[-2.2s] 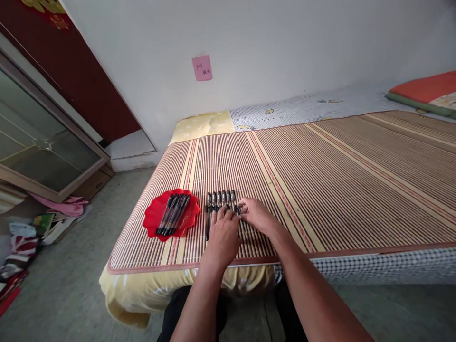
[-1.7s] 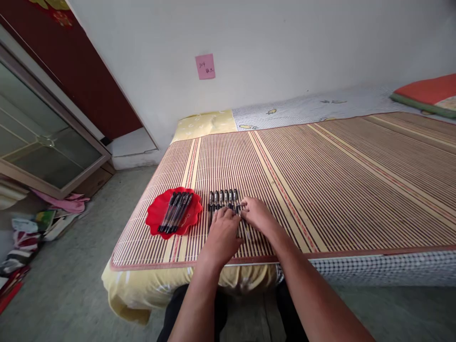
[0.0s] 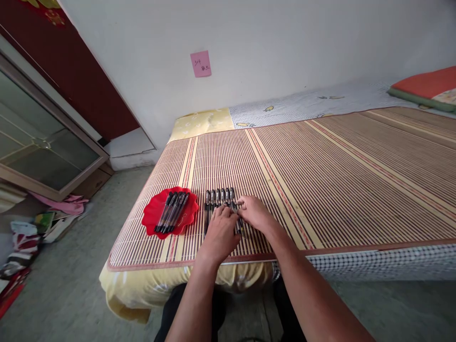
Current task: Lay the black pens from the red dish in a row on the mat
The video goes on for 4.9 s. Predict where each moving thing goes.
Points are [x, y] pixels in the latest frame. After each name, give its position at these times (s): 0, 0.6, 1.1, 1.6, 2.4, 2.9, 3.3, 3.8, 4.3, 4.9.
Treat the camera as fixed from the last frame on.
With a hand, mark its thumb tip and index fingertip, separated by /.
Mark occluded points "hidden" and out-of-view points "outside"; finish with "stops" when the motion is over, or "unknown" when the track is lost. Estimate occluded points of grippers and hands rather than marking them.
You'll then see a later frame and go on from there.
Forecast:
left hand: [236, 233]/[241, 222] [237, 230]/[239, 220] [228, 225]/[229, 214] [225, 223]/[226, 213] [233, 228]/[236, 216] [234, 230]/[238, 219] stops
right hand: [239, 211]/[236, 208] [240, 201]/[232, 194] [241, 201]/[229, 195] [243, 202]/[230, 193] [243, 222]/[247, 219] [245, 236]/[251, 227] [248, 243]/[251, 233] [245, 240]/[249, 232] [244, 241]/[248, 231] [242, 236]/[247, 228]

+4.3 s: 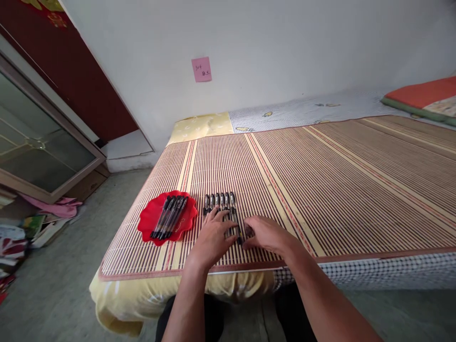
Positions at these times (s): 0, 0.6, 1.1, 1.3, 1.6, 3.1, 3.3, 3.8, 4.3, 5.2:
black pen with clear barrel: hidden hidden hidden hidden hidden hidden hidden hidden [163, 212] [229, 214]
left hand: [235, 237]/[238, 226] [234, 235]/[238, 225] [225, 227]/[229, 218] [233, 230]/[238, 219] [232, 232]/[239, 223] [230, 232]/[238, 223] [227, 227]/[233, 218] [219, 217]/[224, 210] [161, 212]/[163, 212] [230, 211]/[226, 215]
right hand: [244, 247]/[249, 237] [243, 242]/[248, 234] [244, 226]/[241, 218] [242, 228]/[241, 218] [242, 229]/[242, 219] [242, 226]/[237, 216] [242, 226]/[238, 218] [248, 213]/[244, 215] [248, 209]/[246, 210] [247, 194]/[241, 194]

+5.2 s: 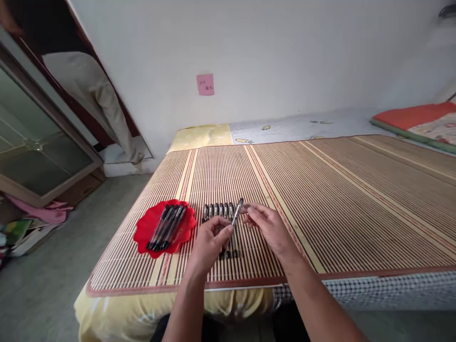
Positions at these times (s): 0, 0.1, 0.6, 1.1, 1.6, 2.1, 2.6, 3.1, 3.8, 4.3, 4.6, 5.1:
black pen with clear barrel: [232, 226] [241, 228] [246, 234] [210, 234] [211, 235] [213, 237] [214, 236] [215, 236] [217, 236] [225, 230] [226, 230] [228, 227]
clear and black pen cap: [239, 206] [248, 209] [251, 213] [249, 203] [244, 209] [242, 208] stops
left hand: [234, 223]/[229, 227] [246, 228]/[239, 231] [255, 233]/[247, 238] [215, 219]/[216, 220] [217, 219]/[218, 220] [219, 220]/[220, 221] [220, 221]/[221, 222] [221, 221]/[221, 222] [224, 222]/[222, 223] [232, 225]/[226, 225] [231, 223]/[233, 225] [233, 218]/[231, 225]
right hand: [251, 207]/[244, 206] [249, 209]/[245, 209] [250, 214]/[248, 215] [246, 202]/[244, 202] [242, 209]/[240, 201] [242, 219]/[237, 203] [240, 219]/[236, 202] [241, 219]/[235, 205] [239, 209]/[238, 195] [228, 205]/[229, 208] [231, 204]/[231, 207] [235, 202]/[229, 205]

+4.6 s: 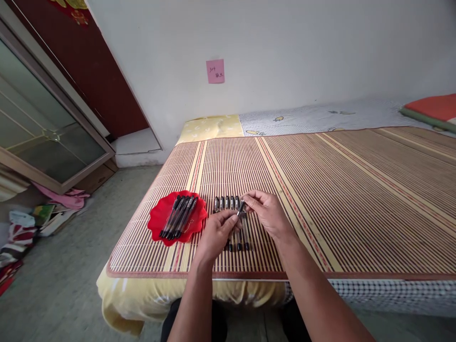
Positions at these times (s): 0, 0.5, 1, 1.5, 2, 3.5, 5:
black pen with clear barrel: [236, 222] [238, 219] [240, 222] [240, 224] [238, 235] [237, 229] [255, 230]
thin pen refill with tip: hidden hidden hidden hidden [255, 203] [259, 225] [260, 229]
left hand: [241, 215]/[243, 218] [243, 211]/[241, 218] [246, 213]/[240, 218] [248, 213]/[243, 221] [248, 217]/[248, 230] [241, 227]/[244, 224] [246, 233]/[252, 228]
right hand: [242, 197]/[240, 200] [246, 194]/[239, 198] [244, 203]/[239, 203] [244, 205]/[238, 203] [262, 189]/[258, 185] [255, 213]/[254, 214] [256, 221]/[255, 221]

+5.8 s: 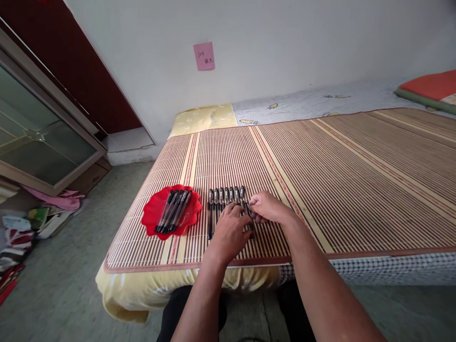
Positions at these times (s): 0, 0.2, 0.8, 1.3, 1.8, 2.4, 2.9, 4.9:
left hand: [249, 232]/[252, 226] [248, 231]/[252, 225] [251, 233]/[254, 228] [226, 207]/[229, 204] [220, 205]/[223, 203] stops
right hand: [252, 210]/[250, 211] [250, 210]/[249, 210] [250, 206]/[250, 209] [241, 194]/[242, 190] [243, 194]/[242, 189] [242, 194]/[242, 188] [243, 193]/[242, 187] [253, 318]/[249, 314]

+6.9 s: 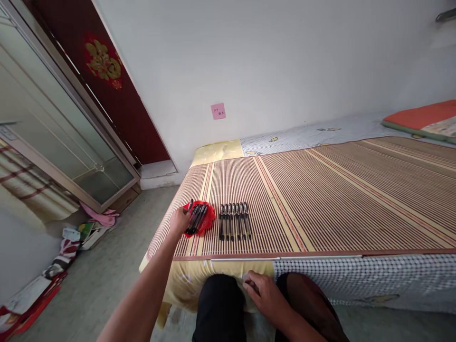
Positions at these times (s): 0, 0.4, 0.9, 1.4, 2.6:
black pen with clear barrel: [188, 212] [215, 243] [252, 285] [258, 281] [249, 273]
clear and black pen cap: [191, 203] [216, 230] [257, 264] [270, 230] [252, 206]
left hand: [191, 213]/[190, 214] [217, 240]/[219, 244] [254, 272]/[259, 283] [260, 270]/[261, 282] [248, 260]/[255, 269]
right hand: [245, 283]/[246, 290] [245, 279]/[248, 289] [257, 262]/[253, 260] [266, 226]/[266, 229] [254, 213]/[250, 200]

